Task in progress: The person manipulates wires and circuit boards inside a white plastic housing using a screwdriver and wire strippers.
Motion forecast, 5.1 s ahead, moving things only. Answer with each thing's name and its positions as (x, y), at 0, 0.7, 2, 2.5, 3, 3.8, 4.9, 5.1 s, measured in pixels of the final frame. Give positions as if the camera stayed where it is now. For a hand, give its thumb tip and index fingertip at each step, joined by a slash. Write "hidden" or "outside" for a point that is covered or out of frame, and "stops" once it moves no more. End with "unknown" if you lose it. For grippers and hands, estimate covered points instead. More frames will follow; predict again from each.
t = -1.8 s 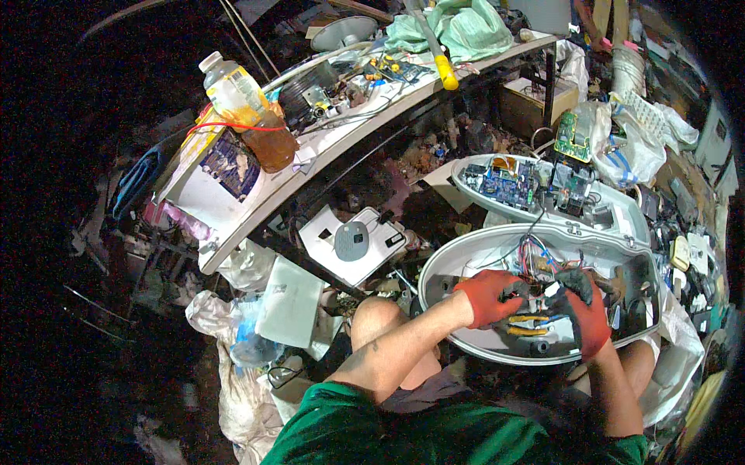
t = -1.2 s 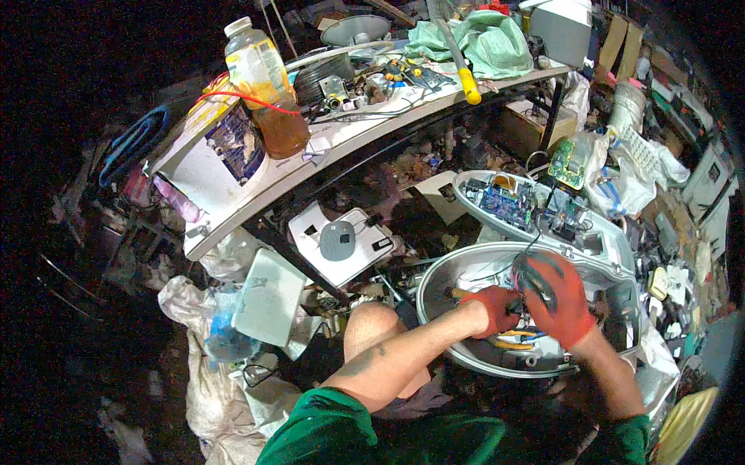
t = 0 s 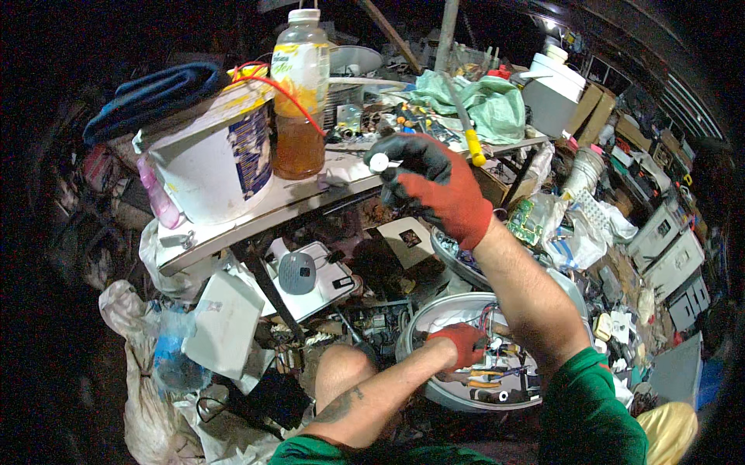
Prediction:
small white round button: (380, 163) (392, 178) hidden hidden hidden hidden hidden hidden
bundle of colored wires: (495, 331) (494, 330) (496, 333) (510, 327) (525, 329) stops
left hand: (482, 353)/(479, 339) (481, 354)/(480, 340) (480, 357)/(478, 342) (493, 363)/(487, 354) (503, 350)/(508, 336) (505, 353)/(505, 330) (506, 365)/(508, 349) (509, 361)/(511, 346)
right hand: (398, 175)/(383, 149) (412, 195)/(397, 165) (401, 165)/(400, 152) (508, 371)/(508, 335) (530, 362)/(530, 340) (525, 352)/(526, 339) (542, 336)/(533, 321) (544, 331)/(532, 319)

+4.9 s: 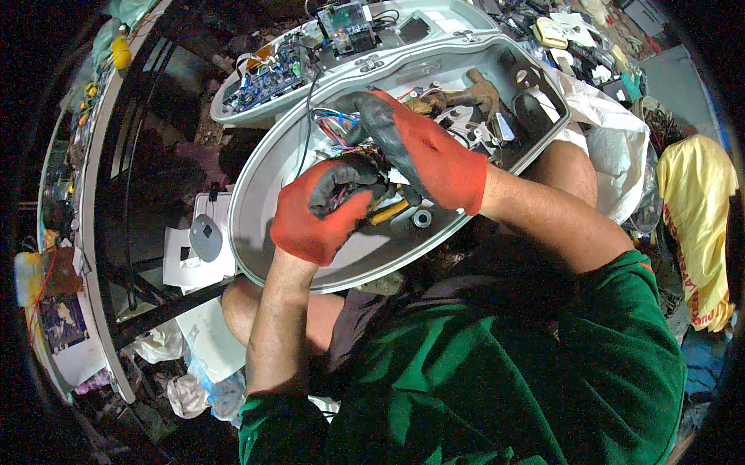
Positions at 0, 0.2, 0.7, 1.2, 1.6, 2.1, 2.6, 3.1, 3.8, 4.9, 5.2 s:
small white round button: hidden hidden hidden hidden (352, 149) (331, 146) (336, 137) (337, 139) (340, 148) (334, 150) (332, 154)
bundle of colored wires: (340, 135) (341, 135) (341, 135) (365, 160) (370, 168) (357, 179) (361, 175) (361, 176) (364, 178) (343, 181) (343, 181)
left hand: (366, 199)/(356, 171) (364, 192)/(356, 164) (374, 198)/(362, 163) (363, 198)/(349, 166) (325, 182)/(304, 161) (313, 179)/(290, 160) (318, 182)/(303, 162) (326, 182)/(298, 154) (332, 180)/(302, 150) (322, 181)/(300, 149) (328, 182)/(304, 149)
right hand: (380, 122)/(366, 100) (383, 108)/(366, 96) (378, 122)/(355, 113) (370, 132)/(346, 98) (378, 117)/(345, 117) (366, 146)/(344, 132) (370, 133)/(343, 122) (375, 137)/(341, 121) (373, 144)/(341, 126) (367, 153)/(347, 139) (367, 157)/(345, 141)

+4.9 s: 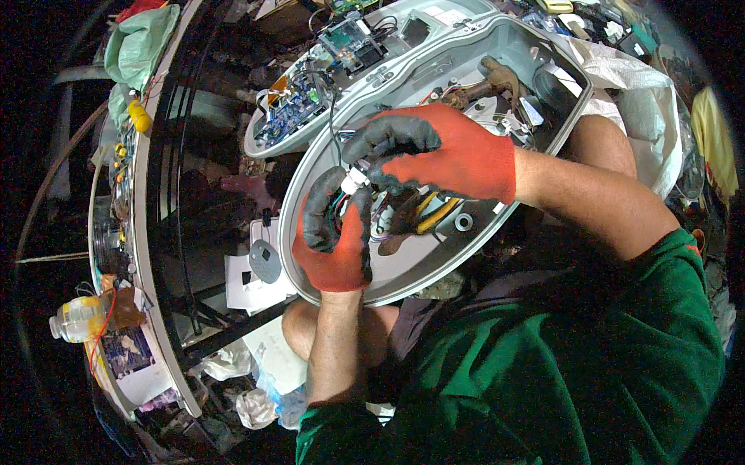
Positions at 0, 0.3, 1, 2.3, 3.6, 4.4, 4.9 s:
small white round button: (357, 174) (357, 178) (357, 187) (362, 189) (366, 192) stops
bundle of colored wires: (375, 200) (374, 200) (360, 143) (363, 144) stops
left hand: (354, 204)/(328, 177) (360, 203)/(332, 177) (364, 208)/(338, 183) (367, 211)/(344, 186) (371, 218)/(351, 188) stops
right hand: (387, 174)/(365, 163) (387, 178)/(364, 165) (389, 185)/(371, 162) (399, 204)/(369, 161) (392, 192)/(385, 174) (396, 204)/(385, 175) (406, 204)/(377, 165)

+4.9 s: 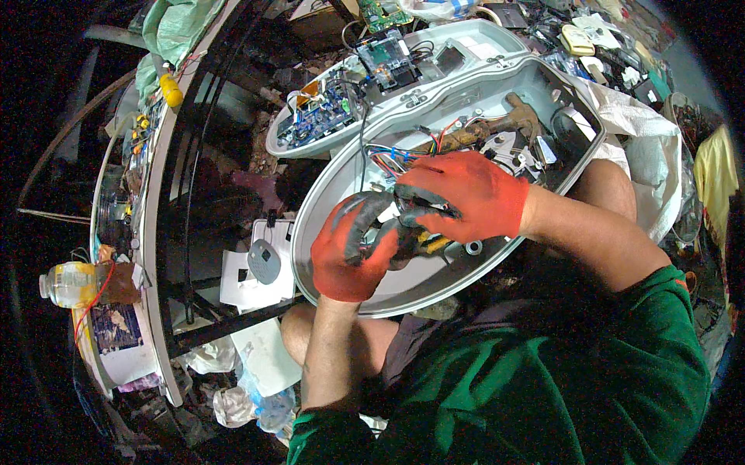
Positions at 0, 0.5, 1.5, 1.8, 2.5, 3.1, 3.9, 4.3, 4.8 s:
small white round button: (391, 209) (414, 210) (391, 208) (393, 211) (390, 213) (390, 217) (392, 229) (391, 220) (390, 220)
left hand: (392, 233)/(380, 201) (410, 236)/(389, 200) (395, 231)/(377, 196) (391, 235)/(373, 200) (390, 239)/(374, 206) (393, 242)/(371, 207) (396, 247)/(378, 210) (394, 243)/(373, 206) (395, 240)/(375, 206)
right hand: (427, 224)/(405, 183) (438, 214)/(420, 178) (420, 222)/(402, 178) (418, 223)/(402, 186) (421, 221)/(403, 198) (424, 228)/(401, 190) (419, 239)/(406, 209) (413, 230)/(408, 199) (412, 229)/(409, 201)

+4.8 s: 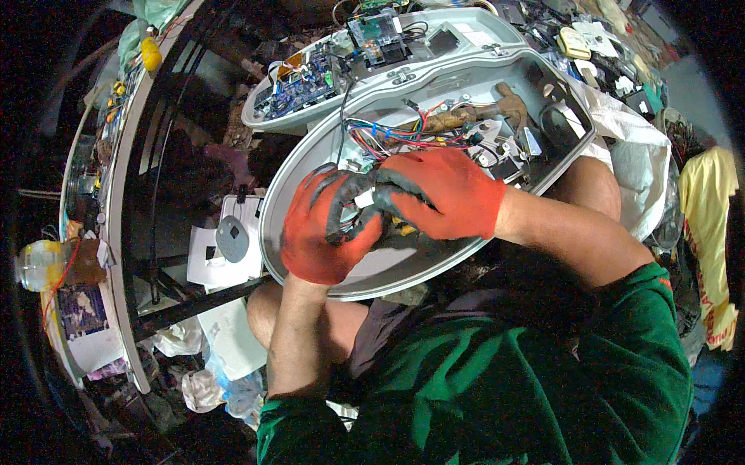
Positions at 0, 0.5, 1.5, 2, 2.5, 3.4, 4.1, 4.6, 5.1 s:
small white round button: (369, 196) (371, 198) (367, 197) (371, 184) (402, 179) (78, 213) hidden hidden hidden
bundle of colored wires: (387, 138) (391, 139) (395, 137) (390, 132) (365, 145) (403, 159) hidden hidden (362, 175)
left hand: (373, 218)/(354, 180) (374, 214)/(355, 179) (367, 215)/(351, 180) (350, 208)/(336, 172) (390, 206)/(369, 175) (361, 154)/(343, 137) (305, 166)/(336, 141) (362, 168)/(358, 167) (265, 182)/(259, 161)
right hand: (393, 206)/(391, 177) (392, 201)/(391, 176) (389, 202)/(381, 171) (397, 217)/(378, 147) (414, 203)/(401, 150) (93, 221)/(77, 193) (106, 215)/(90, 201) (99, 214)/(86, 194) (71, 198)/(65, 179)

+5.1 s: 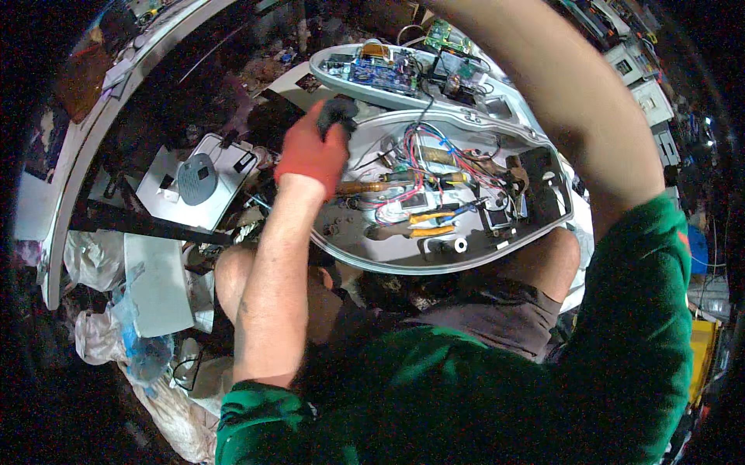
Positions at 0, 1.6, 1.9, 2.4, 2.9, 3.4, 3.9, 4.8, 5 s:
bundle of colored wires: (433, 169) (491, 257) (545, 162) (543, 69) (537, 106) (450, 115) (425, 123) (455, 170) (460, 167)
left hand: (341, 125)/(343, 105) (478, 238)/(463, 205) (487, 211)/(480, 180) (494, 76)/(511, 82) (539, 115)/(542, 136) (434, 82)/(441, 102) (402, 133)/(407, 133) (429, 169)/(429, 168) (438, 175)/(433, 174)
right hand: outside (505, 268)/(497, 227) (578, 148)/(567, 135) (640, 50)/(614, 30) (615, 42)/(584, 23) (513, 213)/(502, 205) (510, 230)/(504, 219) (541, 196)/(536, 182) (545, 179)/(544, 162)

